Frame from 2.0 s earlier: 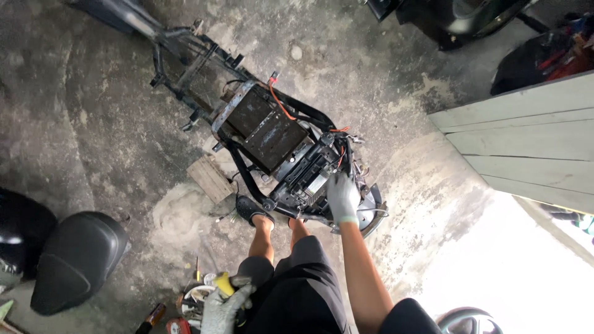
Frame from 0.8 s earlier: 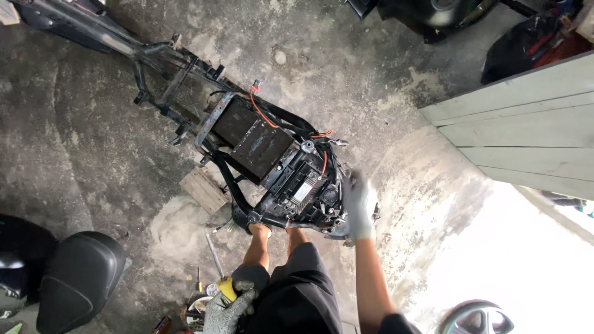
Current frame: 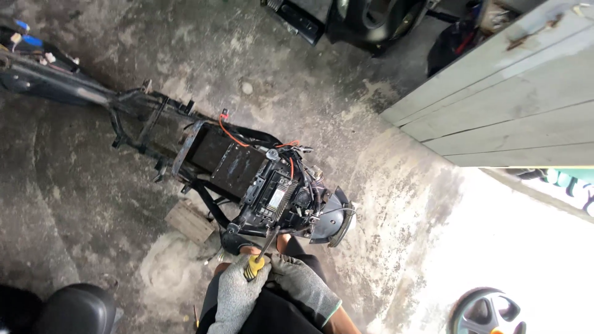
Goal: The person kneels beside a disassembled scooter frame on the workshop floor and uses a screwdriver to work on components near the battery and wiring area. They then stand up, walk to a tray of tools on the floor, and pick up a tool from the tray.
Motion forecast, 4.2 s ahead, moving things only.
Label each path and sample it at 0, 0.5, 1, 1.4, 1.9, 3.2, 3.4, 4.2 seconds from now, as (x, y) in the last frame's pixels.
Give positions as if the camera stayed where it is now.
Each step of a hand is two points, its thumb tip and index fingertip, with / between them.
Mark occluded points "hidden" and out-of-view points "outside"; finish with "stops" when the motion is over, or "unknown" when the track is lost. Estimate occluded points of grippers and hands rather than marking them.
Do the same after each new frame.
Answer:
yellow-handled screwdriver: (257, 262) (263, 241) (264, 247) (269, 241) (271, 232) (280, 192) stops
left hand: (268, 266)/(261, 259) (273, 254)/(257, 241) (259, 275)/(253, 248) (263, 267)/(256, 245) (266, 249)/(265, 241) (285, 191)/(278, 190) (289, 185)/(280, 190) (291, 193)/(275, 187)
right hand: (274, 254)/(269, 243) (283, 241)/(272, 240) (294, 198)/(281, 198) (298, 196)/(287, 195) (293, 197)/(284, 196) (284, 185)/(285, 179) (284, 190)/(285, 186) (278, 188)/(270, 187)

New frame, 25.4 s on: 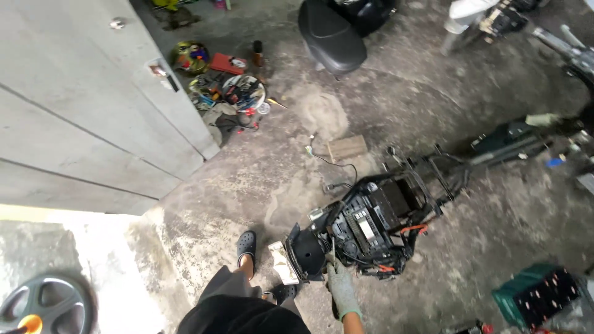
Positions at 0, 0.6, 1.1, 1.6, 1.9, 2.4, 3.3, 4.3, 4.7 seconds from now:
yellow-handled screwdriver: (334, 274) (315, 227) (319, 186) (323, 149) (325, 128) (339, 97) (336, 104) (310, 86) (269, 92)
grey plank door with latch: (84, 111) (72, 74) (98, 65) (88, 36) (115, 56) (136, 44) outside (133, 195) (133, 195)
right hand: (328, 266)/(326, 258) (309, 227)/(307, 223) unknown

